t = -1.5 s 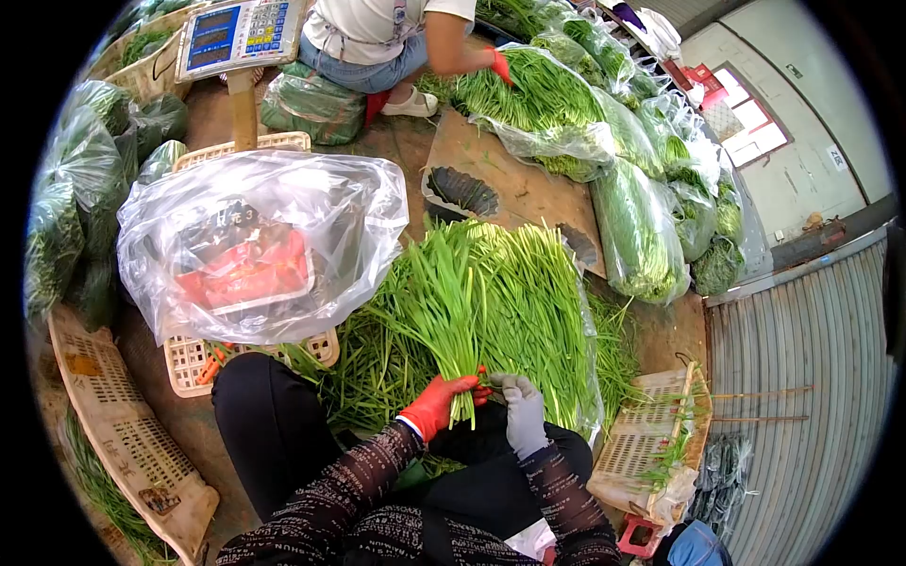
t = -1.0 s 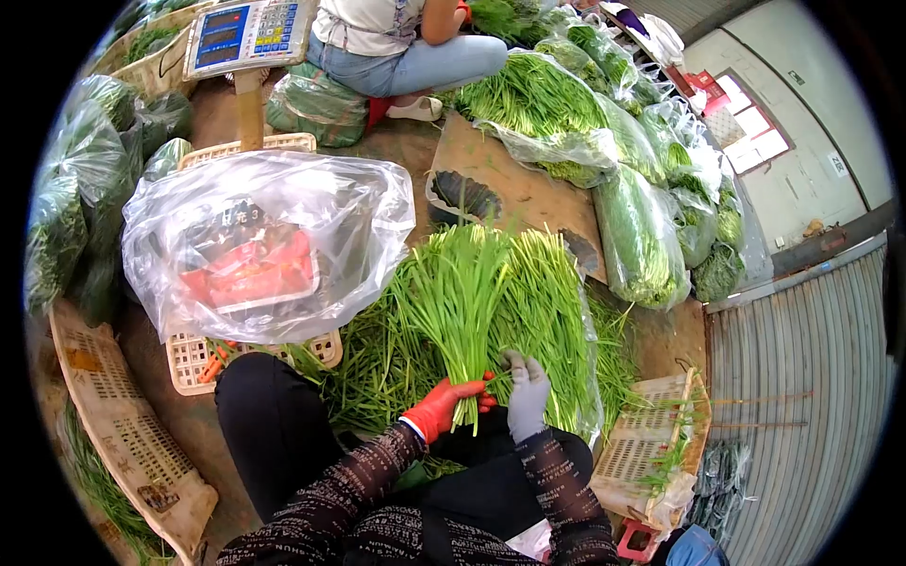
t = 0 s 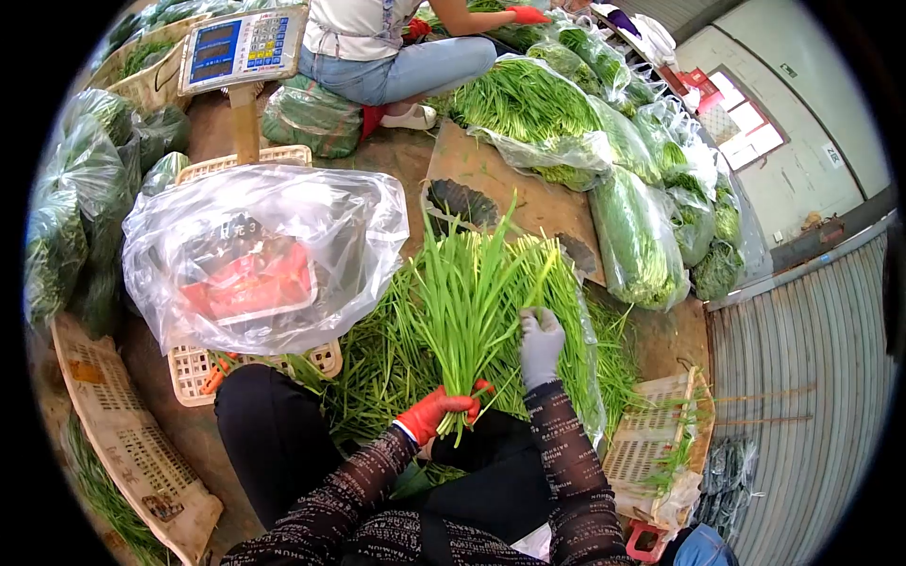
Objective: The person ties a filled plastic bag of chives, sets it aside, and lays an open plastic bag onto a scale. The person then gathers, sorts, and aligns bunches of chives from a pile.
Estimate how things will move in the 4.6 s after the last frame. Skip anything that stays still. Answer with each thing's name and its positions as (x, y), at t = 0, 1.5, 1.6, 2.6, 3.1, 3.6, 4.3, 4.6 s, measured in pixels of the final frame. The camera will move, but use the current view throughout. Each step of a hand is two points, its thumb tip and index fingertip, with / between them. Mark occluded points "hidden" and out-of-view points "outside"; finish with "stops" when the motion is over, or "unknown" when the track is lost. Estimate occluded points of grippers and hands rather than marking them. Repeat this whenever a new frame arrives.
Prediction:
bunch of chives: (460, 323) (472, 314) (473, 312) (471, 313) (470, 323) (472, 321) (474, 315) (502, 289)
left hand: (473, 404)/(488, 389) (487, 399)/(484, 383) (487, 398)/(483, 381) (485, 407)/(483, 389) (487, 407)/(485, 398) (476, 398)/(478, 389) (466, 383)/(464, 375) (461, 409)/(463, 342)
right hand: (521, 313)/(521, 313) (539, 321)/(540, 318) (527, 327)/(535, 323) (517, 305)/(530, 299) (524, 319)/(528, 317) (493, 345)/(495, 369) (466, 393)/(468, 383) (484, 313)/(474, 303)

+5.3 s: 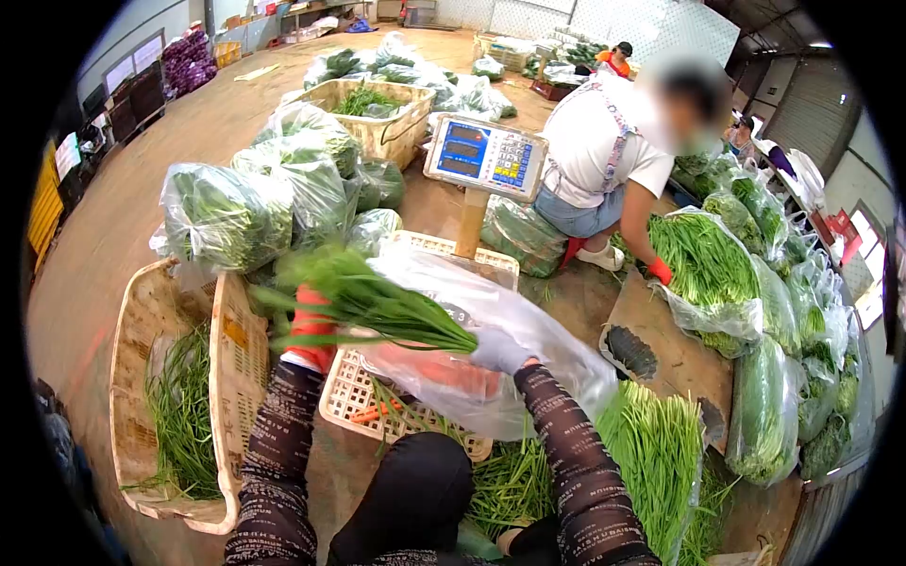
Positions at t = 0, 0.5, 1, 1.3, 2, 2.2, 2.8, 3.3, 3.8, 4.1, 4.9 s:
bunch of chives: (385, 306) (466, 324) stops
bunch of chives: hidden hidden hidden hidden (612, 466) (614, 466) (599, 474) (602, 472) (604, 480) (608, 477) (720, 482)
clear plastic bag: (481, 347) (451, 332) (452, 359) stops
left hand: (329, 278)/(336, 270) (331, 250)/(312, 218) (668, 419)/(699, 389) (627, 471)/(628, 464) (618, 469)/(615, 460) (621, 463)/(605, 458) (592, 479)/(611, 465) (603, 472)/(612, 463) (605, 468)/(596, 467) (608, 466)/(598, 468) (610, 503)/(615, 467)
right hand: (463, 352)/(461, 332) (600, 355)/(594, 343) (651, 483)/(674, 476) (663, 479)/(689, 480) (606, 508)/(627, 507) (641, 498)/(660, 498) (606, 445)/(610, 445) (614, 434)/(615, 433) (614, 406)/(612, 404) (614, 396)/(635, 373) (773, 443)/(787, 433)

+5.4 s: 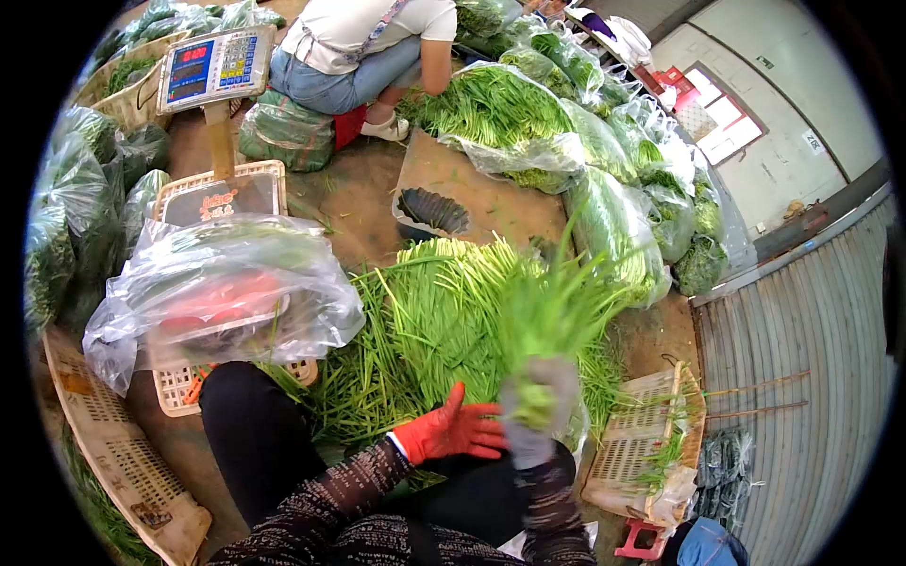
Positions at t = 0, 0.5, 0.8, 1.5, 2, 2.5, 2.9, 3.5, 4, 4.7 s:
bunch of chives: (549, 323) (455, 360) (464, 356) (455, 343) (456, 336) (442, 347) (439, 345) (463, 341) (457, 327) (445, 329)
left hand: (461, 385)/(501, 410) (442, 415)/(455, 422) (442, 434)/(455, 428) (454, 425)/(463, 414) (453, 423)/(465, 415) (446, 407)/(457, 415) (444, 412)/(454, 408) (452, 422)/(455, 399) (456, 431)/(463, 405) (450, 428)/(459, 416)
right hand: (505, 388)/(536, 366) (484, 418)/(489, 409) (469, 397)/(469, 384) (486, 374)/(482, 369) (495, 370)/(507, 370) (480, 373)/(488, 367) (471, 377)/(493, 374) (446, 386)/(461, 371) (475, 384)/(471, 376) (512, 385)/(526, 375)

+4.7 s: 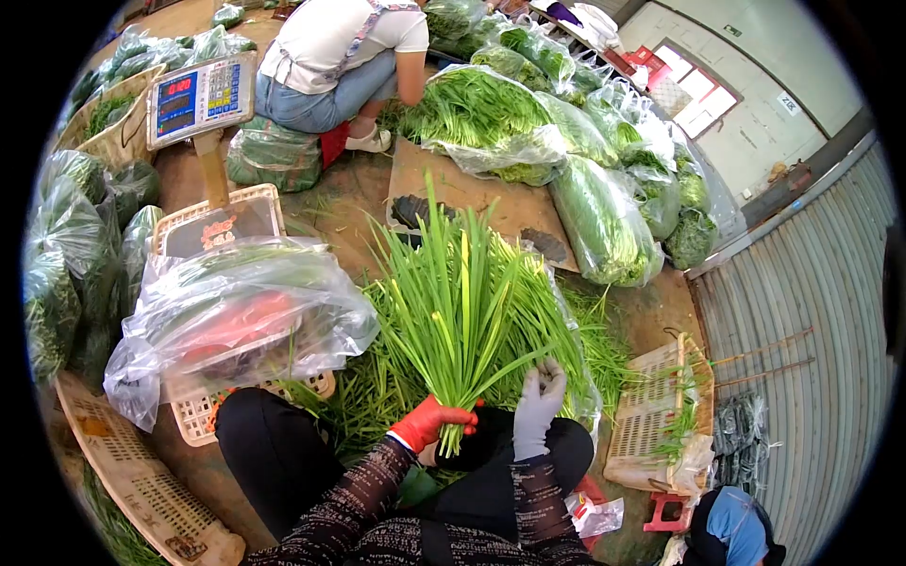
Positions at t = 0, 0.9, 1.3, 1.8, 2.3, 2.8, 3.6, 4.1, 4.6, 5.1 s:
left hand: (472, 418)/(479, 407) (472, 422)/(481, 408) (474, 417)/(477, 405) (474, 414)/(477, 405) (468, 410)/(468, 399) (472, 413)/(471, 403) (473, 412)/(475, 407) (458, 400)/(458, 392) stops
right hand: (525, 370)/(536, 360) (492, 346)/(496, 349) (506, 355)/(499, 360) (567, 315)/(560, 319) (496, 343)/(501, 333) (520, 324)/(515, 327) (479, 373)/(496, 359) (507, 407)/(495, 402) (472, 341)/(476, 329) (515, 355)/(513, 369)

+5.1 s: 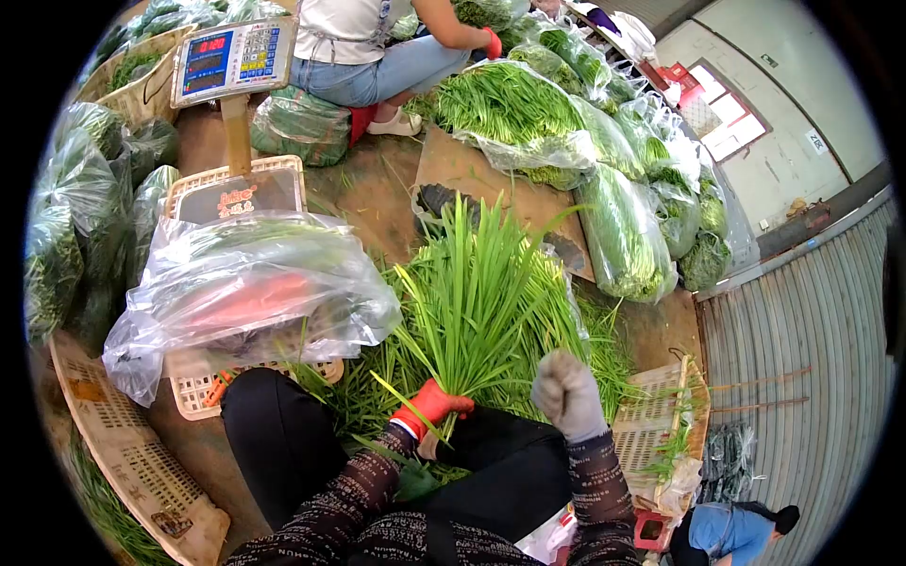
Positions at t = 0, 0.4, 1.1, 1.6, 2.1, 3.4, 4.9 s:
bunch of chives: (467, 311) (469, 310) (478, 315) (469, 321) (469, 317) (491, 324) (481, 322)
left hand: (472, 404)/(472, 390) (475, 405)/(474, 389) (472, 400)/(460, 377) (461, 390)/(459, 374) (457, 387)/(453, 372) (473, 414)/(488, 405) (459, 411)/(484, 406)
right hand: (542, 365)/(538, 380) (507, 351)/(502, 333) (462, 336)/(472, 327) (453, 423)/(451, 410) (519, 338)/(516, 336) (555, 379)/(550, 371) (585, 333)/(577, 338)

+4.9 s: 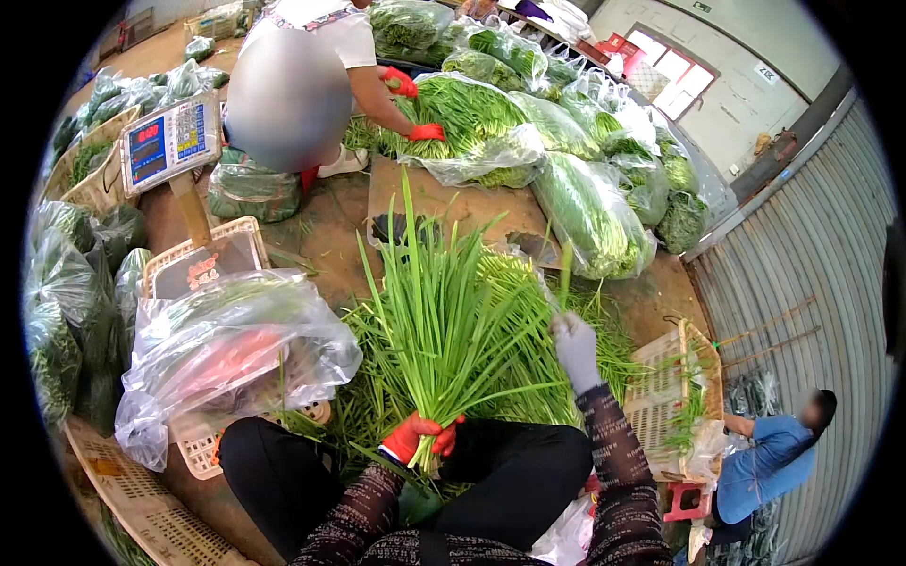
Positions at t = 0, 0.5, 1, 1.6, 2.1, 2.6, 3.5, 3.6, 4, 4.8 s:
bunch of chives: (436, 340) (445, 343) (438, 357) (443, 347) (471, 359) (184, 211) (160, 310) (160, 310) (160, 312) (199, 314)
clear plastic bag: (236, 352) (236, 352) (236, 352) (236, 352) (236, 352) (201, 354) (201, 318) (203, 318) (201, 313) (203, 322)
left hand: (434, 430)/(461, 420) (455, 407)/(453, 401) (405, 406)/(397, 381) (422, 423)/(422, 392) (360, 460)/(354, 417) (174, 336)/(177, 287) (127, 322)/(122, 287) (135, 335)/(141, 290) (199, 323)/(206, 277) (228, 300)/(232, 278)
right hand: (550, 327)/(545, 334) (444, 411)/(451, 397) (428, 440)/(417, 447) (436, 398)/(414, 394) (457, 381)/(446, 372) (201, 381)/(197, 354) (245, 273)/(246, 275) (243, 260)/(241, 261) (237, 281)/(232, 270) (302, 348)/(294, 343)

